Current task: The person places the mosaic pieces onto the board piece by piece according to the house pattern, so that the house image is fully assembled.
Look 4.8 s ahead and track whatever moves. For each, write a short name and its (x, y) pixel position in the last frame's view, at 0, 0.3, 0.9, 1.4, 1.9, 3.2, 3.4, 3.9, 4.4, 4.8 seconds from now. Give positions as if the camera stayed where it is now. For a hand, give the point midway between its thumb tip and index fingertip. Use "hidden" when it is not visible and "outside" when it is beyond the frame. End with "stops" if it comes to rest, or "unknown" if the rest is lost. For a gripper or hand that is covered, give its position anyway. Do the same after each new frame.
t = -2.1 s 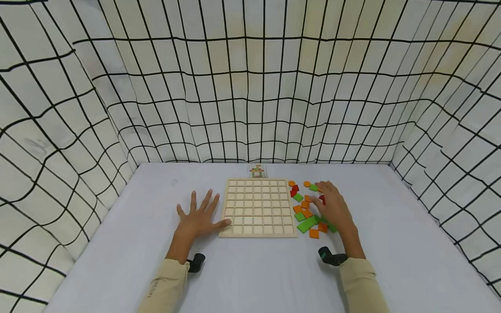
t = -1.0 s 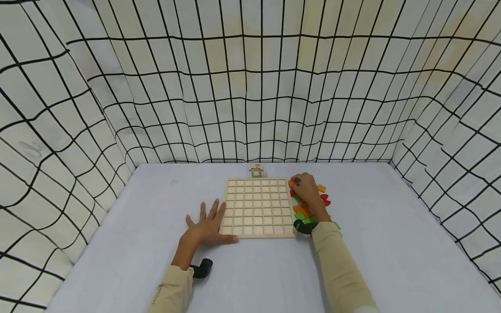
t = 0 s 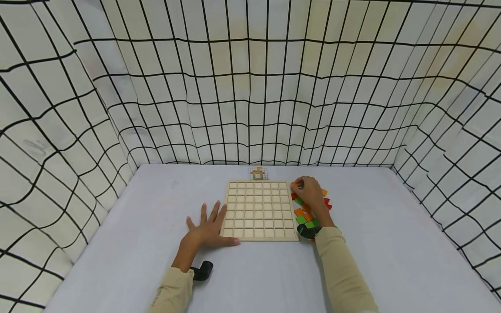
orange round mosaic piece: (294, 185) (289, 185) (273, 184) (264, 185) (260, 185) stops
right hand: (283, 185) (277, 185) (261, 185) (252, 186) (249, 185) (247, 184) (247, 184) (250, 183) (264, 178) (287, 178)

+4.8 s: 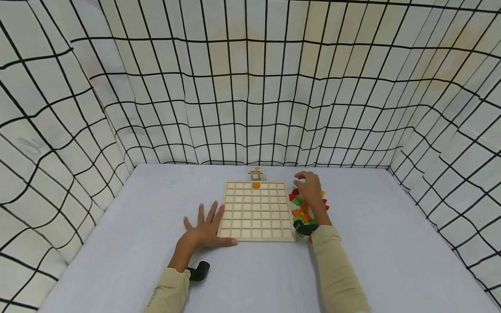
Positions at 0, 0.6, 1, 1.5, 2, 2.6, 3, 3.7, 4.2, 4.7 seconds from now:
orange round mosaic piece: (305, 188) (305, 187) (305, 187) (304, 186) (303, 185) (289, 183) (279, 185) (268, 185) (265, 185) (264, 185)
right hand: (284, 178) (295, 186) (295, 186) (294, 185) (292, 184) (278, 183) (267, 184) (258, 184) stops

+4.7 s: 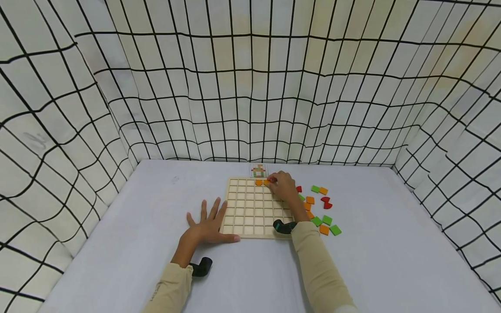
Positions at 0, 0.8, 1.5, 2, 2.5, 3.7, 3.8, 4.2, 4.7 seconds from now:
orange square mosaic piece: (323, 190) (323, 190) (323, 190) (323, 190) (323, 190) (324, 188) (323, 188) (310, 187) (290, 185)
right hand: (257, 182) (258, 182) (267, 180) (294, 178) (312, 188) (313, 189) (311, 189) (299, 188) (279, 185)

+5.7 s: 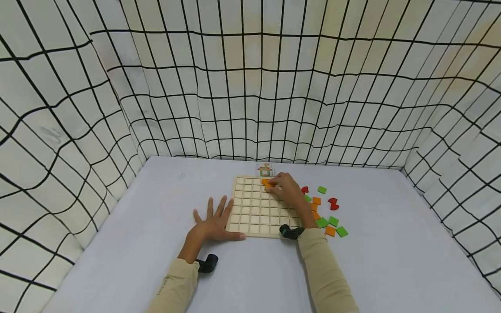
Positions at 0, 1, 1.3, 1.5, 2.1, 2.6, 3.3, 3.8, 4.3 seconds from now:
right hand: (257, 186) (255, 186) (255, 187) (255, 187) (256, 186) (263, 183) (288, 185) (296, 188) (296, 189)

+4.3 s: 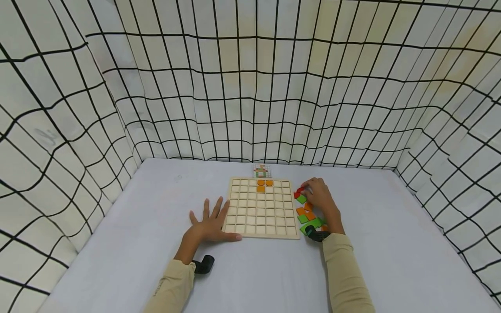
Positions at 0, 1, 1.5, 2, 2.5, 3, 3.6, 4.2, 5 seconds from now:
red quarter-circle mosaic piece: (300, 190) (284, 186) (267, 188) (252, 191) (245, 193) stops
right hand: (291, 189) (274, 187) (258, 189) (243, 191) (236, 193) (235, 193) (235, 194) (242, 190) (277, 189)

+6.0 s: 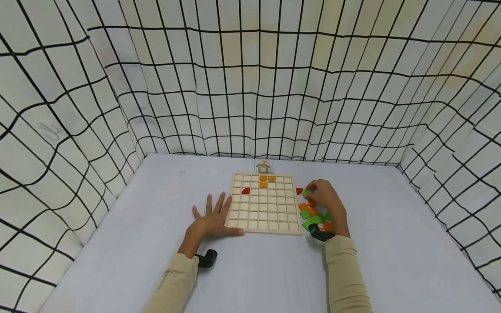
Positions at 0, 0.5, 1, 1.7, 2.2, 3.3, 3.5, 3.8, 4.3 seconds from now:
green square mosaic piece: (306, 193) (306, 192) (304, 189) (284, 187) (265, 186) (255, 190) stops
right hand: (295, 192) (296, 192) (294, 189) (273, 188) (255, 187) (244, 190) stops

